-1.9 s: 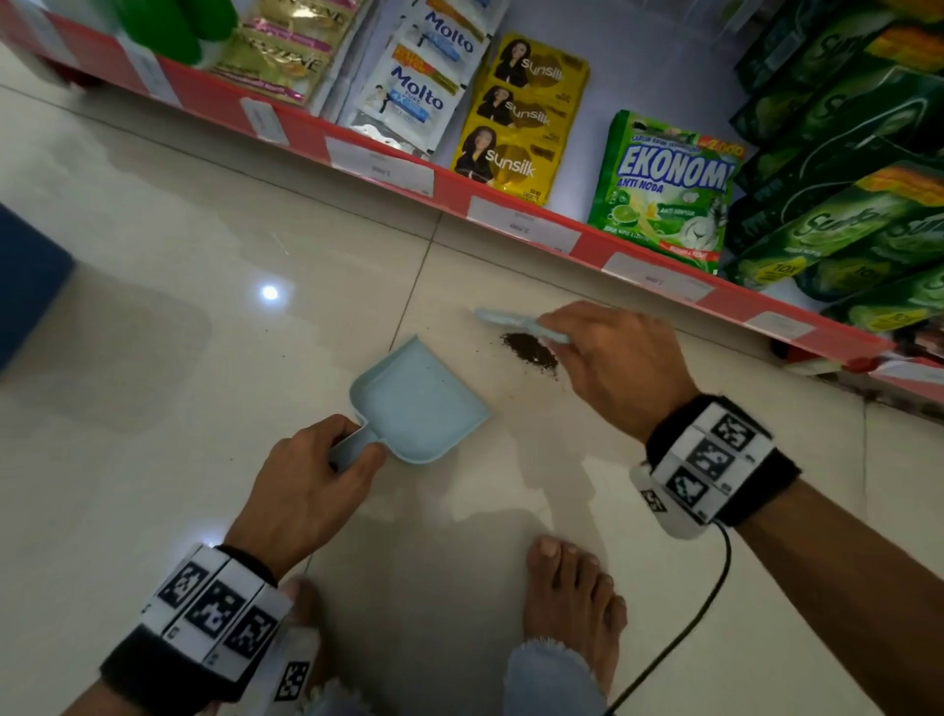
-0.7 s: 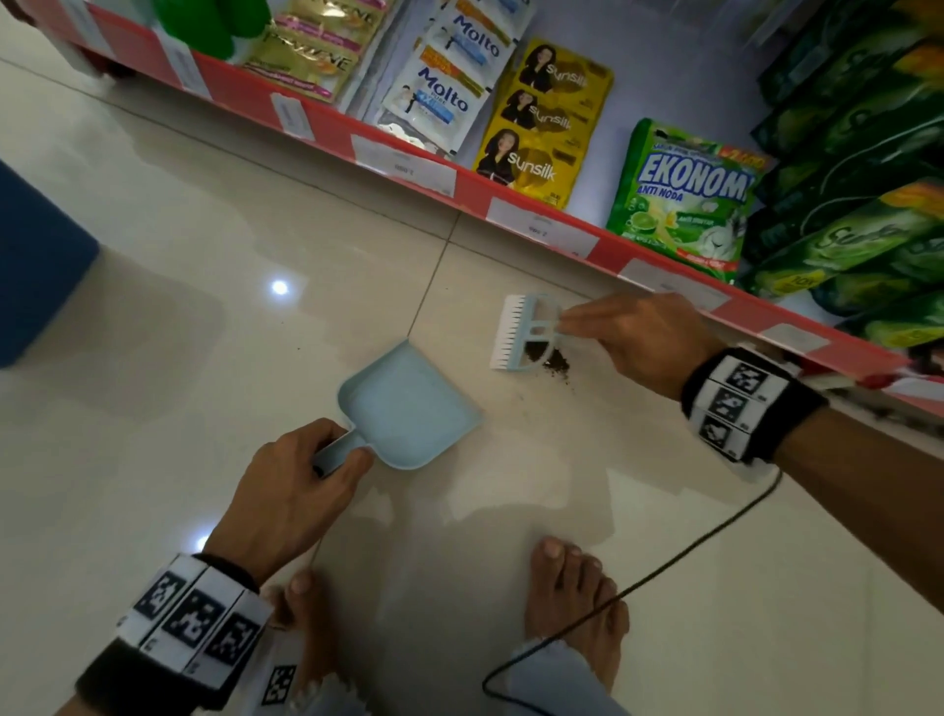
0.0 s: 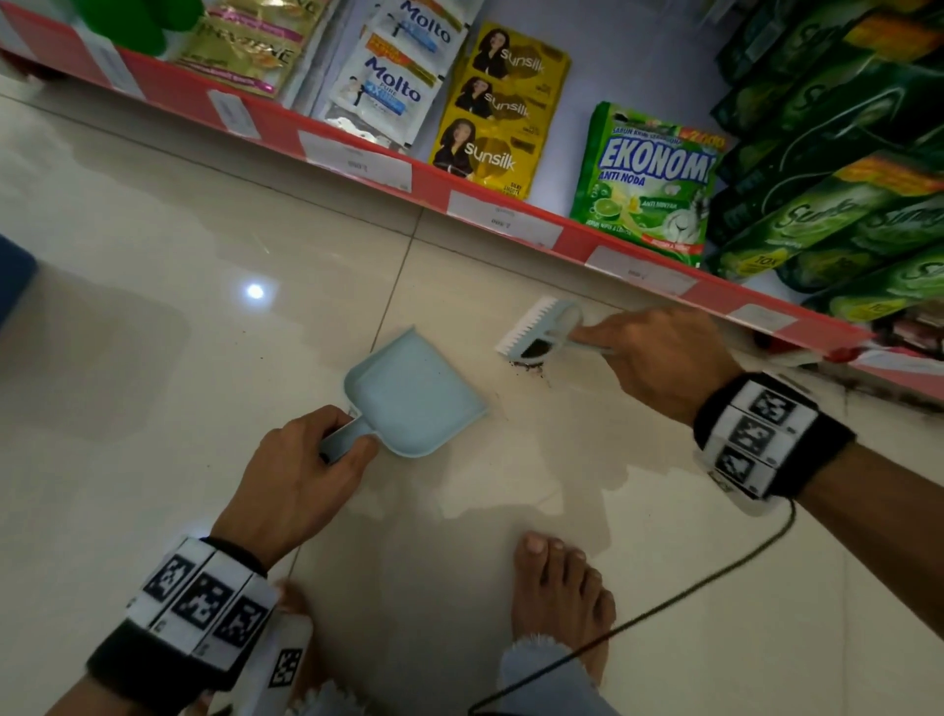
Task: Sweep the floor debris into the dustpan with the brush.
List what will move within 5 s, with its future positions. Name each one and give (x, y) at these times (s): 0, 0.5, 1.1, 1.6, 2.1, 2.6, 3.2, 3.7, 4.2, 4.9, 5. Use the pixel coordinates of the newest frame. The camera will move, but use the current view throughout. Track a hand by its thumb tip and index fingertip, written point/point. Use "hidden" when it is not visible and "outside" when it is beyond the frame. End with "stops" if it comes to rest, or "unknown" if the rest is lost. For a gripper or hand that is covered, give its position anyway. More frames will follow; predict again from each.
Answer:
light blue dustpan: (411, 397) (413, 397) (449, 398) (449, 400) (466, 403) (506, 395) (511, 397) (505, 395) (509, 389) (519, 400) (517, 401)
light blue hand brush: (543, 332) (529, 345) (566, 338) (556, 340) (581, 334) (595, 320) (581, 325) (566, 328) (564, 344) (577, 346) (558, 374)
pile of brown debris: (535, 351) (535, 351) (535, 351) (535, 351) (535, 351) (535, 351) (535, 377) (522, 372) (513, 373) (538, 390) (537, 390)
left hand: (374, 432)/(343, 457) (375, 434)/(343, 459) (408, 432)/(378, 452) (411, 433)/(380, 454) (427, 434)/(400, 451) (476, 418)/(450, 441) (483, 421)/(458, 442) (486, 413)/(455, 439) (489, 411)/(456, 441) (499, 424)/(469, 460) (497, 425)/(467, 461)
right hand: (604, 336)/(559, 324) (601, 349)/(559, 342) (586, 354)/(580, 353) (599, 319)/(593, 336) (627, 311)/(624, 321) (610, 333)/(605, 331) (602, 322)/(597, 325) (587, 328)/(584, 333) (591, 343)/(585, 345) (593, 361)/(589, 359) (573, 378)/(564, 374)

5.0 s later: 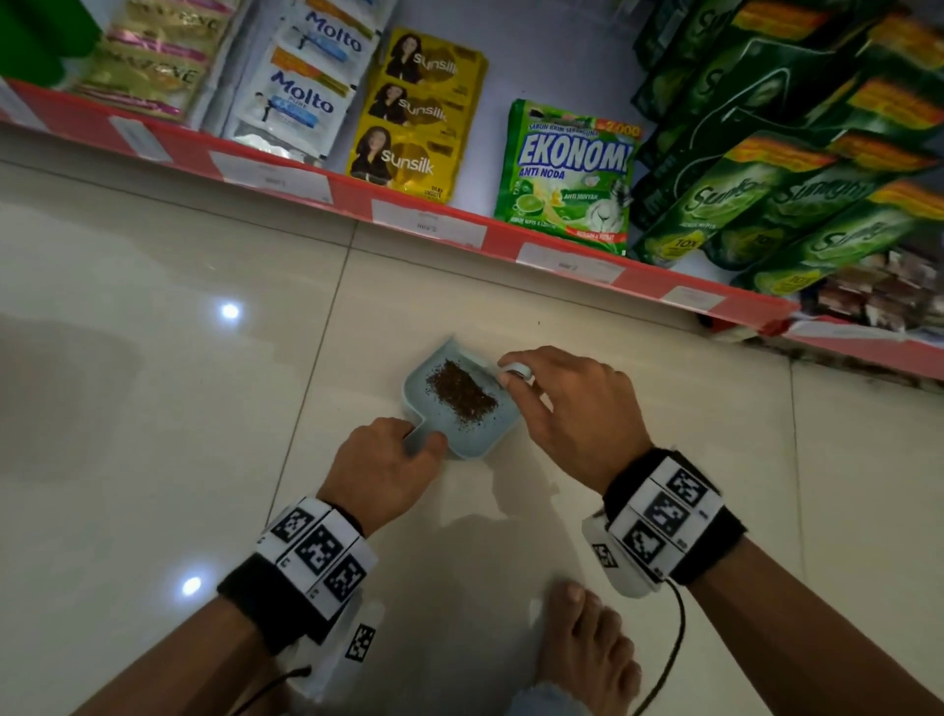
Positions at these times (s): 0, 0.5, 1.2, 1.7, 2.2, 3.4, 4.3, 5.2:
light blue dustpan: (459, 402) (456, 405) (361, 436) (347, 431) (360, 422) (385, 421) (404, 402) (462, 392)
light blue hand brush: (494, 372) (577, 314) (488, 327) (432, 362) (514, 339) (517, 311) (551, 315) (522, 340)
pile of brown debris: (462, 391) (461, 397) (360, 429) (351, 424) (362, 415) (390, 417) (412, 398) (466, 388)
left hand: (442, 428)/(412, 466) (431, 438)/(407, 473) (319, 480)/(309, 510) (299, 472)/(286, 504) (307, 467)/(291, 499) (334, 464)/(314, 496) (366, 438)/(342, 463) (436, 412)/(418, 437)
right hand: (507, 374)/(502, 371) (590, 330)/(589, 319) (517, 360)/(500, 342) (476, 329)/(469, 338) (561, 310)/(554, 322) (555, 284)/(548, 282) (574, 323)/(563, 309) (545, 331)/(541, 331)

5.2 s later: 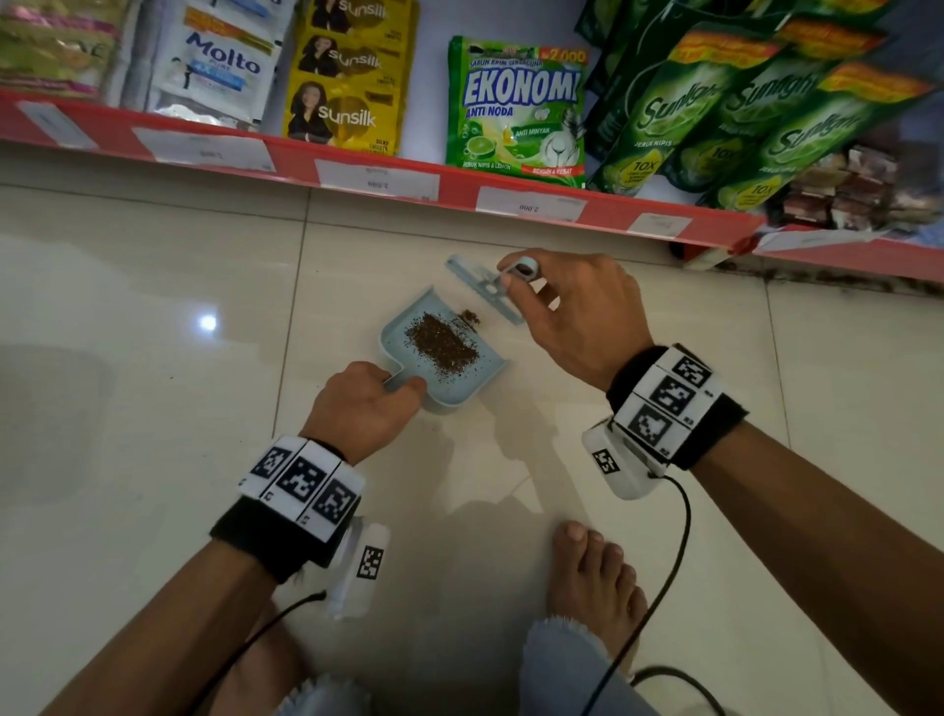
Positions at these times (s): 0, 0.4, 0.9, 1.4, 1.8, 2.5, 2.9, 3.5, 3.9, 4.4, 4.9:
light blue dustpan: (440, 351) (439, 352) (435, 355) (427, 360) (425, 360) (417, 364) (414, 367) (408, 370) stops
light blue hand brush: (490, 286) (474, 315) (465, 303) (470, 296) (465, 297) (459, 307) (454, 304) (442, 328) (437, 316) (440, 294) (425, 348)
pile of brown debris: (441, 344) (439, 345) (436, 348) (428, 352) (426, 352) (418, 358) (415, 361) (408, 364) (405, 366) (402, 368) (410, 364)
left hand: (416, 375)/(402, 404) (419, 377)/(394, 413) (417, 380)/(385, 413) (414, 383)/(379, 417) (412, 385)/(377, 417) (404, 389)/(369, 423) (400, 393)/(365, 425) (395, 395)/(359, 428) (391, 399)/(353, 431) (385, 402)/(347, 437) (389, 395)/(353, 437)
right hand: (511, 272)/(509, 276) (490, 296)/(496, 306) (485, 295)/(489, 298) (491, 294)/(497, 298) (485, 295)/(490, 298) (480, 300)/(483, 301) (473, 301)/(477, 301) (458, 308)/(461, 313) (454, 303)/(459, 304) (458, 289)/(463, 289) (442, 358)/(437, 342)

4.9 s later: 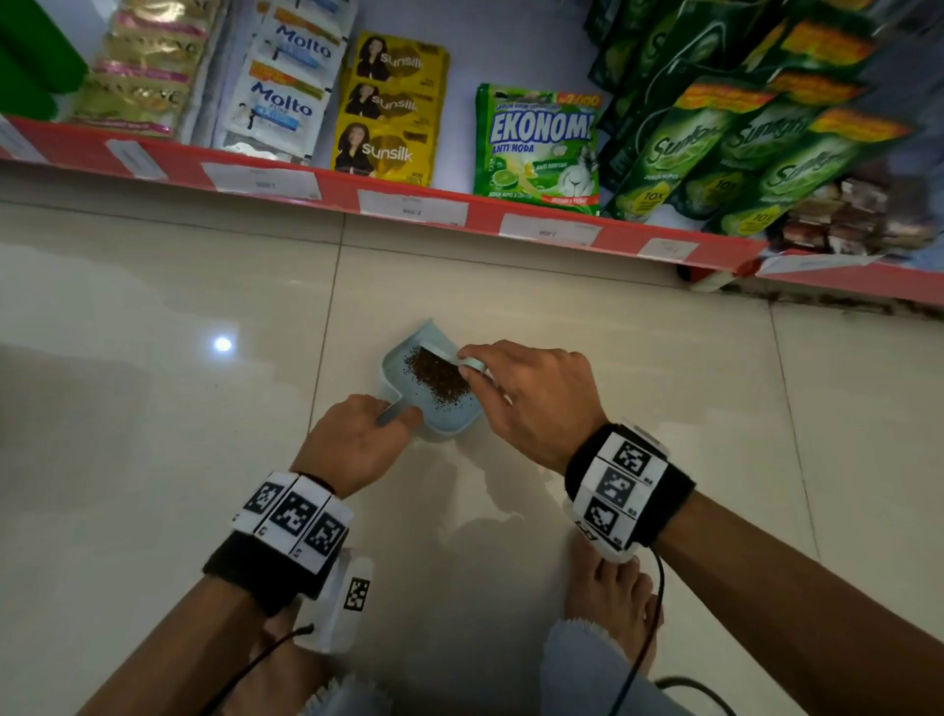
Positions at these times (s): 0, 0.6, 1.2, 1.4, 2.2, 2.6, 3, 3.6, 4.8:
light blue dustpan: (431, 382) (618, 348) (755, 332) (783, 350) (748, 349) (759, 371) (770, 358) (768, 379) (780, 385)
light blue hand brush: (453, 359) (719, 299) (896, 335) outside (828, 313) (815, 305) (807, 303) (770, 297) (812, 302)
pile of brown debris: (437, 375) (627, 340) (766, 330) (793, 346) (755, 345) (764, 364) (776, 353) (772, 372) (785, 379)
left hand: (417, 403)/(384, 441) (582, 373)/(556, 401) (725, 350)/(684, 368) (749, 363)/(711, 374) (725, 368)/(705, 386) (738, 389)/(711, 412) (746, 382)/(728, 404) (742, 403)/(740, 430) (756, 410)/(751, 435)
right hand: (469, 367)/(463, 354) (755, 298)/(736, 293) outside/(934, 334) outside (837, 316)/(822, 296) (806, 310)/(807, 289) (861, 325)/(836, 297) (818, 313)/(787, 291) (862, 321)/(837, 303)

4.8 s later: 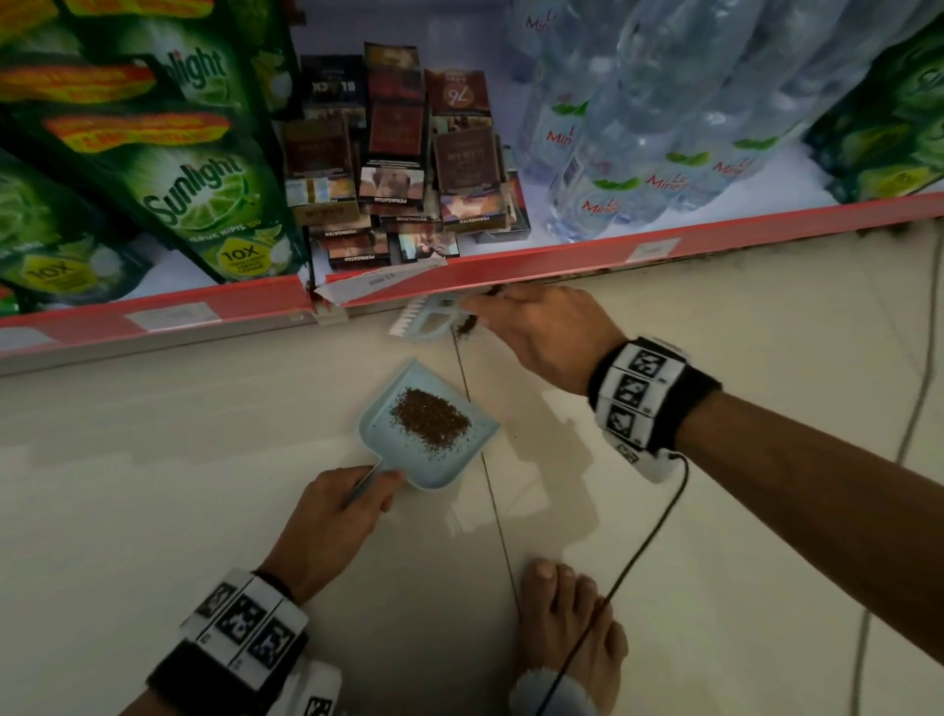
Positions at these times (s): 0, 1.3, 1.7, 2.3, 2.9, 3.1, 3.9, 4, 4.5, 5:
light blue dustpan: (425, 427) (458, 429) (445, 426) (426, 422) (457, 425) (462, 426) (477, 411) (474, 409) (505, 407) (492, 406)
light blue hand brush: (434, 314) (514, 308) (532, 324) (390, 309) (593, 317) (519, 315) (537, 292) (565, 296) (567, 296) (583, 310)
pile of brown debris: (431, 418) (464, 420) (451, 417) (433, 413) (464, 418) (468, 419) (484, 405) (480, 402) (512, 400) (498, 398)
left hand: (396, 469)/(375, 513) (426, 466)/(402, 512) (419, 466)/(392, 511) (398, 464)/(381, 510) (429, 467)/(405, 508) (431, 467)/(409, 510) (446, 453)/(422, 493) (442, 452)/(420, 491) (473, 447)/(450, 485) (464, 444)/(449, 488)
right hand: (495, 324)/(471, 304) (576, 325)/(545, 301) (595, 341)/(557, 318) (438, 313)/(417, 300) (646, 341)/(621, 321) (578, 330)/(556, 311) (585, 302)/(570, 287) (613, 312)/(594, 299) (619, 304)/(608, 289) (639, 317)/(623, 306)

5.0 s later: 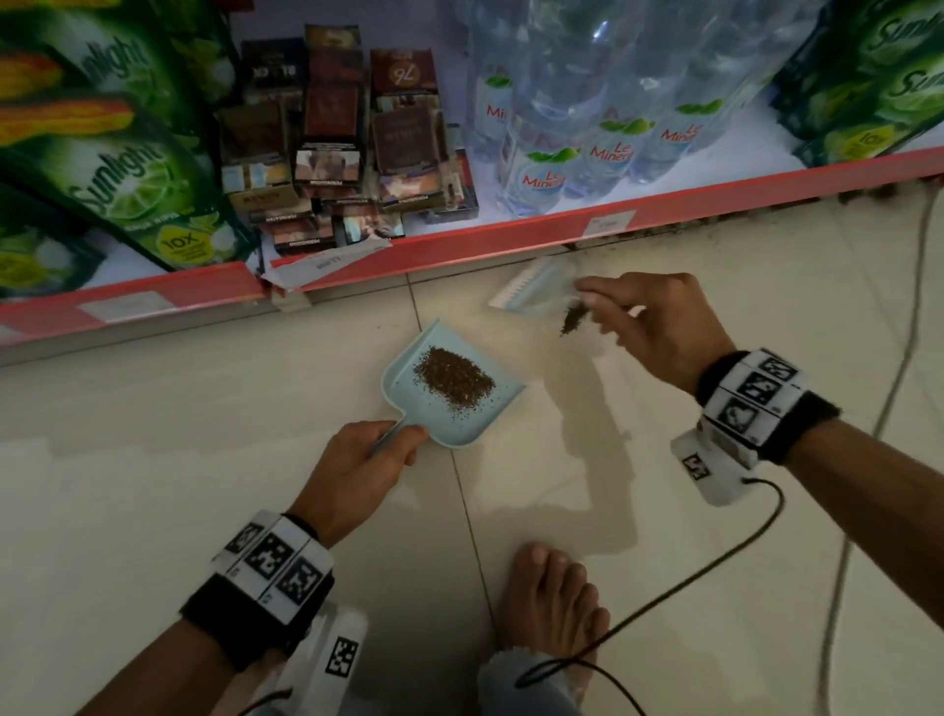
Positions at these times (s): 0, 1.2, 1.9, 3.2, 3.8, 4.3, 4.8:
light blue dustpan: (448, 385) (434, 378) (492, 367) (612, 337) (757, 302) (815, 260) (824, 261)
light blue hand brush: (538, 288) (501, 264) (548, 287) (745, 290) (920, 245) outside (888, 208)
pile of brown debris: (454, 378) (441, 369) (498, 359) (621, 331) (768, 296) (823, 256) (832, 256)
left hand: (421, 424)/(404, 466) (409, 417)/(391, 457) (459, 402)/(434, 439) (576, 367)/(543, 397) (714, 324)/(689, 347) (779, 281)/(752, 301) (795, 282)/(761, 305)
right hand: (593, 293)/(579, 282) (529, 269)/(523, 265) (589, 298)/(576, 287) (780, 307)/(768, 301) outside/(936, 253) outside (916, 208)/(895, 213)

